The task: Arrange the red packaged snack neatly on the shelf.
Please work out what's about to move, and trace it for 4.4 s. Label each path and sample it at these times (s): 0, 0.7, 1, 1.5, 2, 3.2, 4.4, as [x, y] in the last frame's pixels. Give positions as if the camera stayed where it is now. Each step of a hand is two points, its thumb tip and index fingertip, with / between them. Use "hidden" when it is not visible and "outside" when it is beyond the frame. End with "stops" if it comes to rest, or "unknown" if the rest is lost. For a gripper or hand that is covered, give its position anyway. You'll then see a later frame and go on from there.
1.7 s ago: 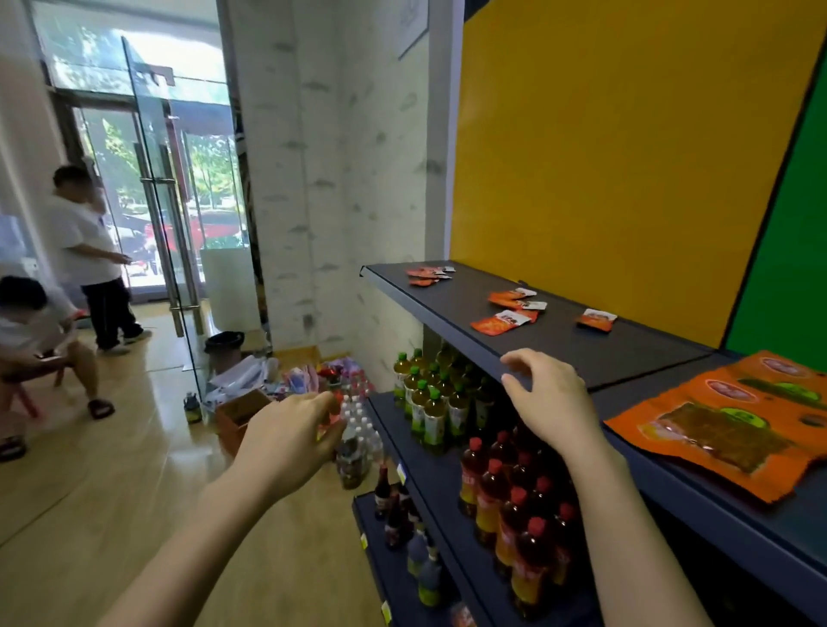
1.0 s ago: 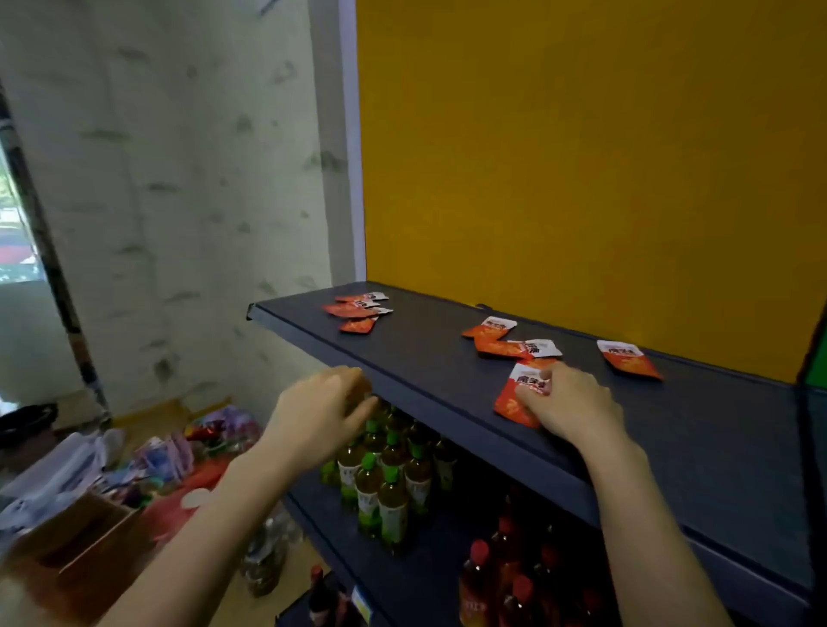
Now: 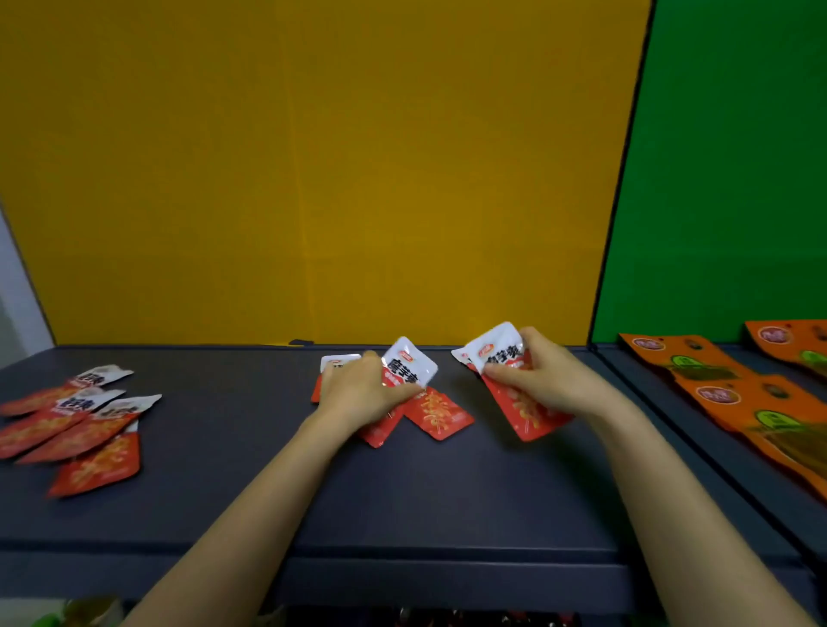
red and white snack packet: [516, 383] [488, 376] [463, 357] [439, 397] [799, 446] hidden outside
red and white snack packet: [467, 357] [479, 375] [459, 360] [436, 399] [785, 435] hidden outside
red and white snack packet: [437, 412] [437, 412] [437, 412] [429, 418] [720, 408] hidden outside
red and white snack packet: [397, 388] [349, 387] [335, 371] [302, 400] [531, 383] outside outside
red and white snack packet: [332, 374] [345, 381] [339, 366] [306, 396] [552, 384] outside outside
left hand: [417, 373]/[375, 370] [372, 377]/[332, 369] [349, 351]/[321, 346] [310, 378]/[305, 372] [573, 356]/[572, 340] outside outside
right hand: [482, 364]/[499, 352] [469, 365]/[479, 370] [443, 338]/[448, 337] [415, 394]/[434, 375] [782, 402]/[776, 373] unknown

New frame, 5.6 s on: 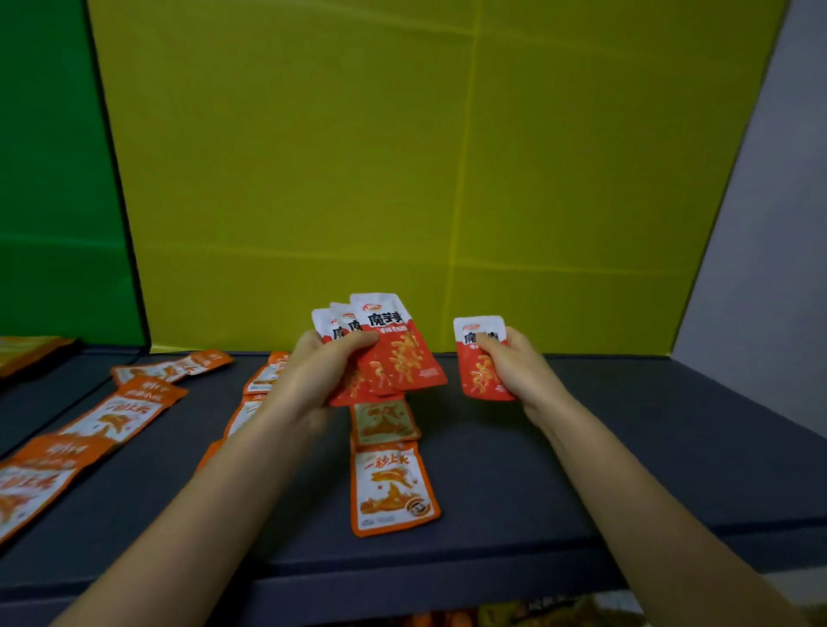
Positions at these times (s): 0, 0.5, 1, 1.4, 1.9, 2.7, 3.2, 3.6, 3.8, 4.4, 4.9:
red and white snack packet: [483, 358] [466, 373] [465, 368] stops
red and white snack packet: [398, 343] [399, 376] [445, 383] [506, 391] [485, 410] [487, 397] stops
red and white snack packet: [371, 349] [376, 376] [421, 387] [409, 369] [422, 384] [535, 420] [519, 467] [527, 480] stops
red and white snack packet: [351, 358] [350, 379] [395, 389] [375, 371] [383, 384] [398, 394] [398, 398] [476, 388] [546, 381] [571, 353] [540, 367]
red and white snack packet: [339, 358] [342, 377] [386, 388] [368, 369] [376, 382] [391, 388] [394, 393] [472, 384] [537, 374] [580, 403] [582, 411]
left hand: [382, 334]/[382, 330] [380, 366]/[380, 364] [428, 373]/[436, 369] [410, 354]/[402, 353] [422, 365]/[410, 361] [424, 369]/[424, 362] [421, 368]/[426, 374] [496, 365]/[501, 371] [539, 340]/[556, 358] [567, 389]/[576, 402] [566, 397]/[563, 415]
right hand: [477, 334]/[471, 345] [471, 359]/[485, 367] [426, 355]/[436, 376] [488, 380]/[501, 386] [480, 391]/[510, 391] [530, 396]/[536, 383] [511, 433]/[523, 421] [545, 374]/[534, 393] [546, 360]/[540, 371] [577, 339]/[575, 342] [544, 355]/[550, 370]

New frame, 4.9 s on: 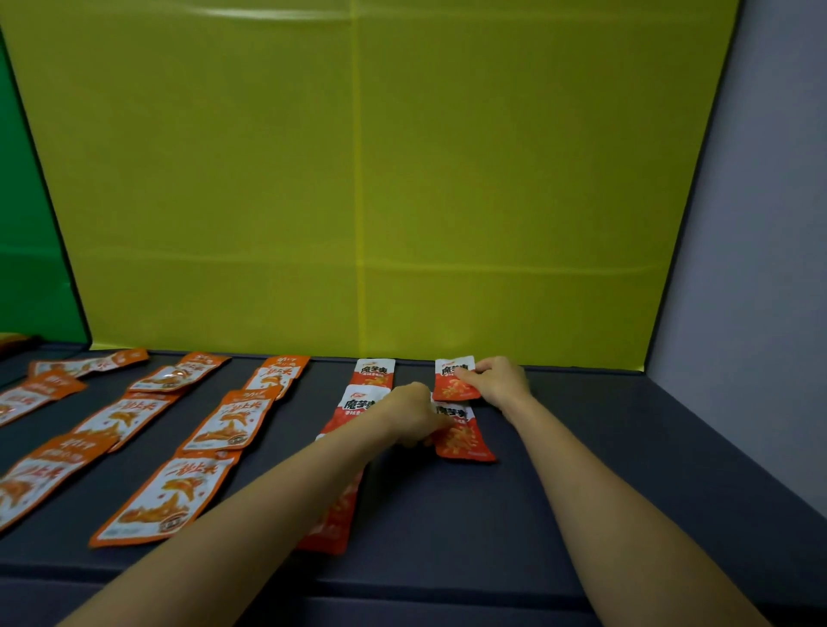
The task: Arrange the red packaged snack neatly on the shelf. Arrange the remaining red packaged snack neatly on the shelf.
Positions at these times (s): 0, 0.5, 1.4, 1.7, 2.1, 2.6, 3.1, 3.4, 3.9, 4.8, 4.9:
left hand: [449, 414]/[426, 435] [425, 397]/[408, 416] outside unknown
right hand: [455, 365]/[471, 382] [460, 360]/[475, 361] outside outside outside outside outside outside outside outside outside

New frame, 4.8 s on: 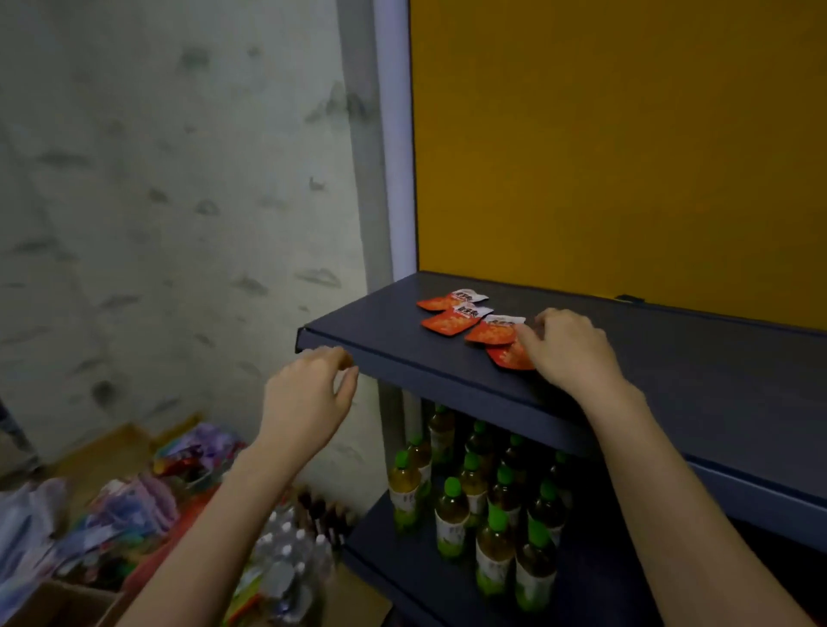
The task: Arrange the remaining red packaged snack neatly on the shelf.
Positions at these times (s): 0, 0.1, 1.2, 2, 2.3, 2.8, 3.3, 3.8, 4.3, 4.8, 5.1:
red and white snack packet: [495, 330] [495, 330] [542, 327] hidden hidden hidden hidden hidden hidden hidden hidden
red and white snack packet: [512, 357] [512, 357] [536, 380] hidden hidden hidden hidden hidden hidden hidden hidden
red and white snack packet: [456, 318] [456, 318] [455, 318] outside hidden hidden hidden hidden hidden hidden hidden
red and white snack packet: [451, 300] [451, 300] [458, 292] outside hidden hidden hidden hidden hidden hidden hidden
left hand: [356, 362]/[348, 361] [388, 328]/[382, 323] [468, 290]/[447, 280] outside unknown

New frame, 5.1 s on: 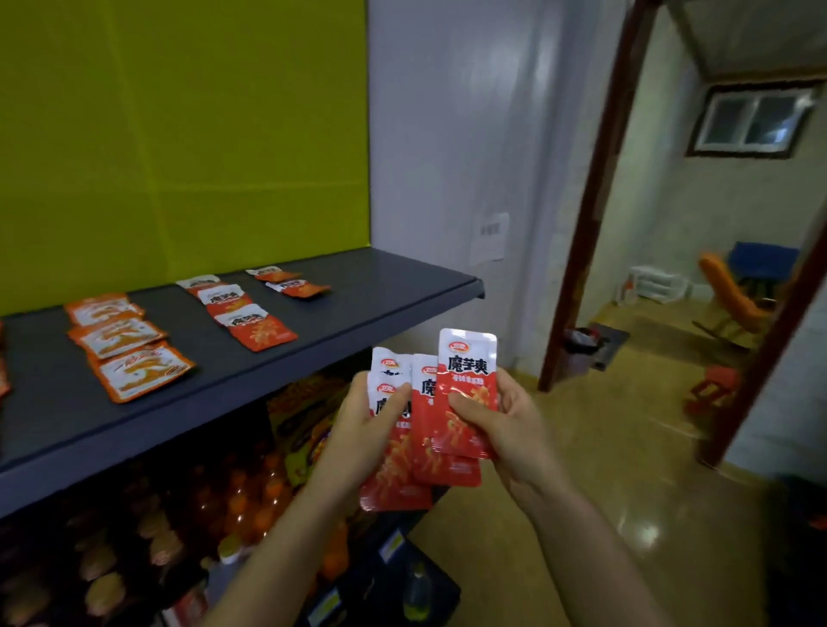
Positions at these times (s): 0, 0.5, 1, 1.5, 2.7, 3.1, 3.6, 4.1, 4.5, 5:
red and white snack packet: [464, 393] [360, 299] [333, 294] [333, 306] stops
red and white snack packet: [438, 427] [346, 336] [238, 266] [276, 280] [327, 264] [336, 258] stops
red and white snack packet: [393, 446] [331, 366] [217, 301] [259, 308] [302, 266] [350, 263] [399, 245] [357, 266] [355, 276] [356, 279]
red and white snack packet: [393, 414] [313, 345] [201, 269] [245, 280] [297, 256] [335, 250] [388, 286] [393, 296] [397, 292] [371, 309]
left hand: [403, 379]/[398, 370] [332, 306]/[317, 296] [224, 244]/[198, 242] [267, 259]/[246, 259] [305, 242]/[297, 250] [346, 233]/[334, 239] [387, 266]/[386, 273] [398, 271]/[369, 287] [395, 267]/[378, 285] [347, 264]/[326, 265]
right hand: [445, 396]/[454, 365] [344, 303]/[338, 284] [334, 284]/[333, 295] [333, 292]/[345, 294] [334, 252]/[343, 259] [345, 215]/[354, 244] [394, 230]/[401, 233] [354, 252]/[359, 255] [355, 261]/[360, 266] [358, 260]/[353, 257]

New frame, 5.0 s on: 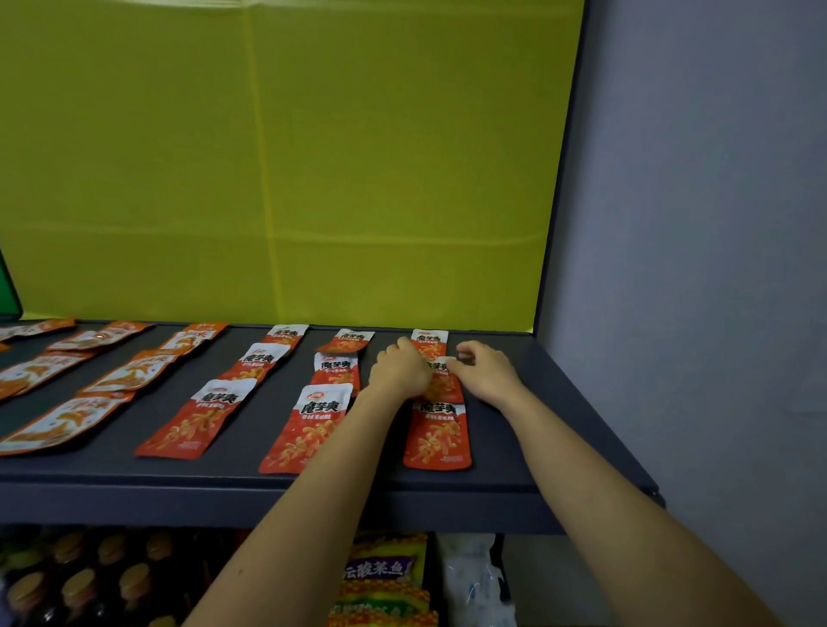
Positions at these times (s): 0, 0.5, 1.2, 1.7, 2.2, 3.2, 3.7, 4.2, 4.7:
red and white snack packet: [336, 370] [336, 370] [336, 370] [336, 370] [336, 370] [352, 374] [332, 371] [321, 367] [321, 367]
red and white snack packet: [306, 428] [306, 428] [306, 428] [306, 428] [306, 428] [306, 428] [306, 428] [314, 429] [326, 424]
red and white snack packet: [438, 436] [438, 436] [443, 435] [457, 436] [430, 433] stops
left hand: [422, 358]/[402, 350] [427, 354]/[417, 358] [424, 397]/[415, 377] [444, 396]/[421, 370] [314, 355]/[310, 344] [336, 355]/[333, 347] [300, 359]/[307, 361] [314, 399]/[302, 365] [328, 397]/[313, 369]
right hand: [444, 356]/[456, 346] [447, 357]/[445, 345] [454, 394]/[454, 374] [453, 399]/[452, 371] [356, 358]/[366, 346] [352, 352]/[362, 342] [357, 363]/[370, 361] [334, 388]/[352, 361] [337, 389]/[360, 362]

